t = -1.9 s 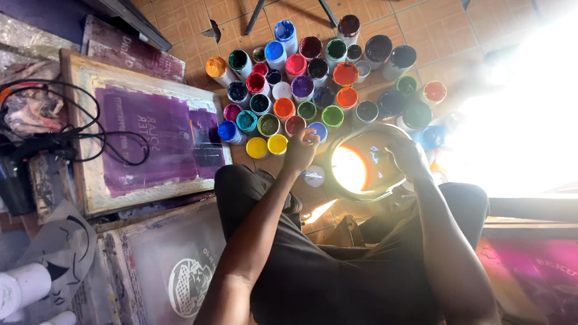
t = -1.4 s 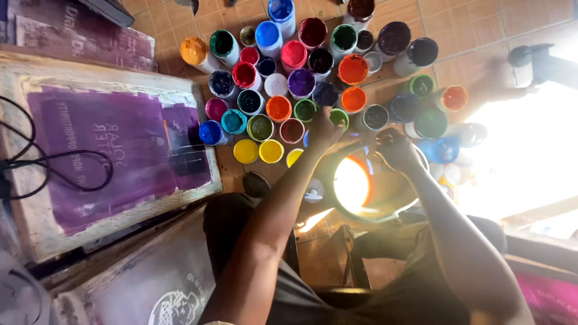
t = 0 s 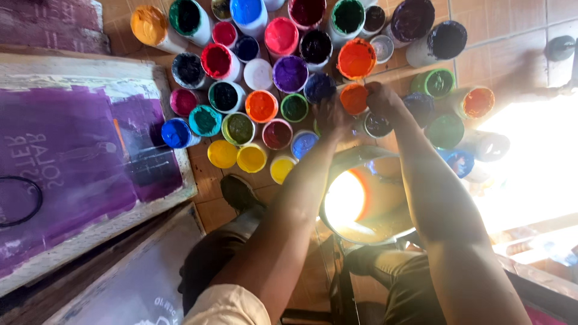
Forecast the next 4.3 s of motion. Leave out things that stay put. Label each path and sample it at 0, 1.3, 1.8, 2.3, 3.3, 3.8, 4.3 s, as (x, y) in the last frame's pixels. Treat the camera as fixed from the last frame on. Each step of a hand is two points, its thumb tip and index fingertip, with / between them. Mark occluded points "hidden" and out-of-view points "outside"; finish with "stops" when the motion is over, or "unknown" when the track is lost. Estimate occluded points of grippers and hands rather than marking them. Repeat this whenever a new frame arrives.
white jar of orange ink: (353, 101) outside outside outside outside outside outside
left hand: (350, 109)/(338, 87) (364, 239)/(329, 190) (290, 271)/(281, 220) outside/(333, 280) (337, 262)/(352, 246) (325, 249)/(346, 268) (266, 203)/(297, 201)
right hand: (372, 93)/(365, 84) (413, 235)/(419, 203) outside/(346, 307) outside/(351, 290) outside/(400, 291) (331, 318)/(376, 261) (375, 199)/(378, 188)

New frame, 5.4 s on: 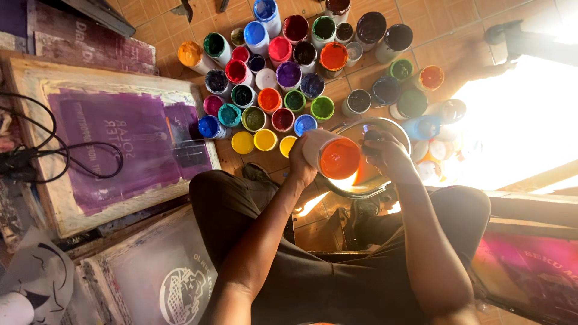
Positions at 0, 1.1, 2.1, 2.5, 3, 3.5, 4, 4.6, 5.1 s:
white jar of orange ink: (331, 154) (325, 131) (319, 134) (332, 133) (341, 138) (344, 148) stops
blue-handled mixing spatula: (366, 132) (359, 145) (362, 153) (368, 149) (382, 137) (382, 156) (389, 153) (388, 151) (391, 149)
left hand: (306, 131)/(316, 128) (294, 119)/(321, 119) (295, 126)/(314, 120) (301, 113)/(324, 118) (316, 115)/(333, 129) (318, 120)/(326, 134) stops
right hand: (365, 141)/(372, 132) (366, 146)/(367, 131) (359, 162)/(359, 158) (387, 124)/(387, 112) (376, 146)/(364, 128) (375, 176)/(381, 136) (377, 175)/(393, 137) (381, 168)/(388, 141) (385, 166)/(377, 148)

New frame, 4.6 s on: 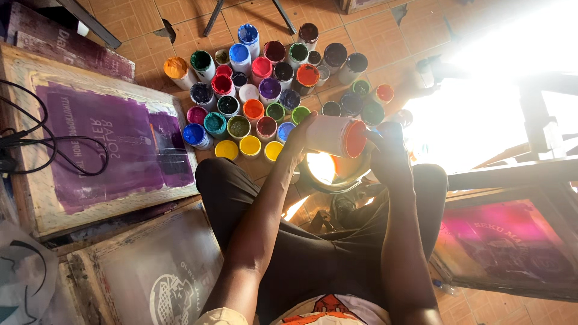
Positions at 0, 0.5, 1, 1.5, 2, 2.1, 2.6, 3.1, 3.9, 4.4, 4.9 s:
white jar of orange ink: (337, 135) (337, 133) (339, 137) (338, 134) (335, 135) (333, 133) (331, 132) (331, 133) (332, 130) (333, 133) (319, 134)
blue-handled mixing spatula: (376, 131) (377, 131) (381, 127) (378, 130) (373, 132) (370, 135) hidden hidden hidden hidden (349, 162)
left hand: (317, 108)/(319, 124) (318, 106)/(320, 123) (320, 110)/(319, 123) (316, 106)/(321, 123) (314, 108)/(318, 122) (312, 107)/(317, 120) (308, 105)/(315, 117) (309, 106)/(309, 114) (311, 113)/(305, 100) (313, 117)/(310, 103) (291, 117)/(302, 111)
right hand: (374, 142)/(377, 121) (374, 144)/(367, 129) (364, 135)/(371, 130) (375, 140)/(380, 131) (366, 144)/(369, 136) (361, 148)/(366, 140) (353, 153)/(352, 144) (358, 169)/(354, 164) (358, 148)/(371, 139) (365, 141)/(371, 139) (351, 145)/(354, 142)

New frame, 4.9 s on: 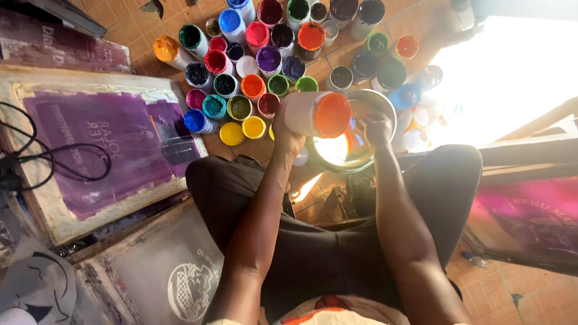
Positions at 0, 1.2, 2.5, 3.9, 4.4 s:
white jar of orange ink: (317, 115) (323, 120) (321, 123) (256, 148) (267, 160)
blue-handled mixing spatula: (359, 137) (357, 125) (358, 121) hidden hidden
left hand: (282, 99)/(295, 90) (298, 108)/(297, 93) (298, 109)/(294, 97) (236, 144)/(250, 135) (251, 165)/(256, 164)
right hand: (361, 118)/(365, 113) (355, 126)/(361, 120) (351, 118)/(359, 117) (340, 107)/(349, 95) (346, 128)/(353, 121)

